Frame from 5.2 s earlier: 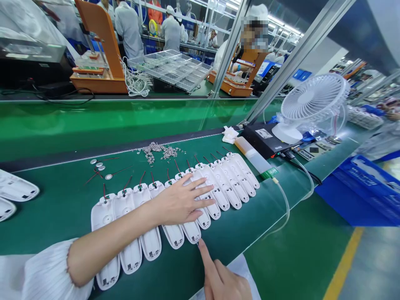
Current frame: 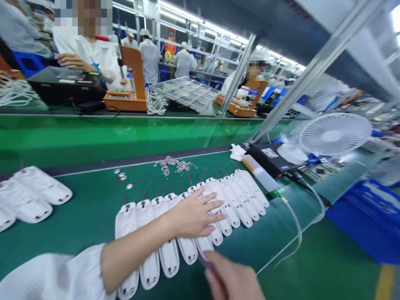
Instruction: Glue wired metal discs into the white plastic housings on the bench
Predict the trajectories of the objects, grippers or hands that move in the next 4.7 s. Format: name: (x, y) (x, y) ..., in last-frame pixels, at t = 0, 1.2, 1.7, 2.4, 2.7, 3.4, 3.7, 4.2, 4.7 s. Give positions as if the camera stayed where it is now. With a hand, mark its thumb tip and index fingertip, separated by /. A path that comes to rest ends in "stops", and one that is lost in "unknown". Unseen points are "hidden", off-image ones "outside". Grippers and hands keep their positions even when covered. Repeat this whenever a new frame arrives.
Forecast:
glue syringe with green cap: (261, 176) (261, 176) (261, 176) (261, 176) (262, 176) (271, 155) (273, 156) (276, 156) (306, 160)
left hand: (216, 228)/(226, 218) (218, 226)/(225, 210) (227, 212)/(226, 197) (246, 181)/(249, 176) (272, 178)/(277, 178) (275, 156)/(277, 140) (239, 149)/(237, 149) (241, 152)/(239, 151) (242, 150)/(239, 148)

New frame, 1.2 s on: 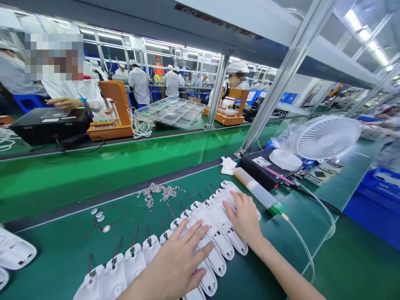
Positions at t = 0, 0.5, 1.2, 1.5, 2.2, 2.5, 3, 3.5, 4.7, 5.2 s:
glue syringe with green cap: (257, 190) (257, 190) (257, 190) (257, 191) (261, 167) (263, 167) (266, 167) (296, 170) (369, 177) (288, 167)
left hand: (208, 270)/(216, 245) (218, 247)/(217, 226) (234, 206)/(237, 198) (266, 193)/(272, 192) (264, 168)/(262, 151) (228, 163)/(226, 164) (232, 166)/(229, 165) (232, 164)/(229, 162) (205, 188)/(205, 187) (219, 173)/(222, 170)
right hand: (225, 200)/(229, 192) (216, 179)/(218, 180) (273, 212)/(260, 215) (263, 233)/(252, 235) (252, 158)/(249, 160) (250, 161)/(251, 165) (254, 160)/(252, 166) (278, 159)/(277, 166) (368, 167)/(336, 167) (274, 160)/(269, 168)

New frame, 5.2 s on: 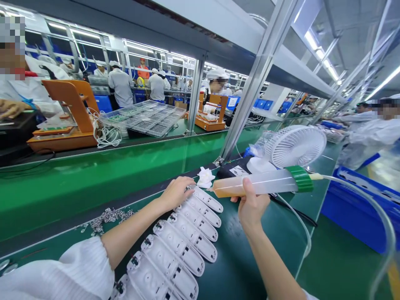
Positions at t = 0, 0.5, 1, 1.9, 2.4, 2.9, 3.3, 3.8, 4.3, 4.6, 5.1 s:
glue syringe with green cap: (261, 183) (245, 186) (237, 185) (239, 185) (238, 184) (242, 185) (250, 191) (235, 191) (238, 190) stops
left hand: (193, 189)/(197, 185) (193, 192)/(194, 196) (193, 193)/(194, 197) (194, 193)/(194, 197) (194, 193)/(193, 197) (194, 192)/(194, 196) (189, 202)/(194, 195) stops
right hand: (245, 178)/(242, 185) (226, 183)/(227, 192) (220, 184)/(221, 192) (221, 183)/(223, 191) (219, 183)/(222, 190) (225, 183)/(227, 191) (237, 186)/(236, 193) (218, 188)/(220, 197) (219, 189)/(222, 196) (217, 190)/(220, 197) (220, 190)/(222, 200)

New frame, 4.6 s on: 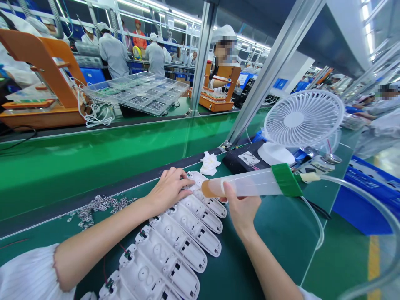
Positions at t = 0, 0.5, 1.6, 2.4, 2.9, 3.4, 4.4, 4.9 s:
glue syringe with green cap: (251, 184) (255, 183) (248, 195) (249, 196) (253, 195) (266, 214) (259, 214) (257, 216)
left hand: (189, 191)/(195, 184) (189, 192)/(195, 184) (183, 203)/(190, 193) (185, 201)/(190, 193) (183, 202)/(189, 193) (174, 219)/(184, 204) stops
right hand: (224, 180)/(226, 187) (228, 180)/(229, 191) (219, 192)/(223, 197) (219, 192)/(224, 199) (223, 192)/(226, 203) (238, 209)/(238, 205) (222, 211)/(229, 210) (221, 211)/(228, 206)

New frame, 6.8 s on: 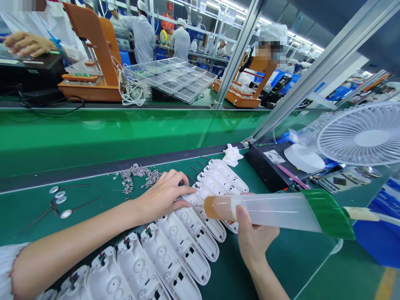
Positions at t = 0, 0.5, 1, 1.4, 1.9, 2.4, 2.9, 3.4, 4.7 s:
glue syringe with green cap: (275, 211) (271, 212) (277, 213) (312, 222) (279, 247) (273, 239) (277, 239) (280, 240) (275, 273)
left hand: (187, 203)/(197, 191) (188, 203)/(196, 192) (187, 203)/(197, 191) (183, 204)/(195, 189) (176, 215)/(187, 202) (177, 216)/(187, 202) (176, 215)/(187, 203) (177, 215)/(187, 203) (163, 227)/(174, 215)
right hand: (236, 201)/(241, 199) (232, 201)/(239, 195) (237, 204)/(242, 200) (285, 209)/(271, 205) (227, 226)/(237, 211) (224, 224)/(233, 212) (227, 219)/(236, 211) (231, 222)/(240, 213) (221, 247)/(232, 229)

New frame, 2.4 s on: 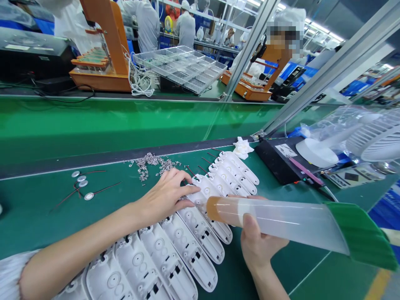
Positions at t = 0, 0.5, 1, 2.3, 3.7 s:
glue syringe with green cap: (294, 223) (297, 223) (300, 224) (298, 252) (292, 251)
left hand: (191, 202)/(200, 190) (190, 202)/(200, 191) (191, 202)/(200, 191) (178, 211)/(189, 201) (179, 212)/(189, 201)
right hand: (242, 209)/(251, 199) (245, 205)/(253, 198) (249, 207)/(257, 200) (241, 228)/(251, 214) (233, 225)/(247, 213)

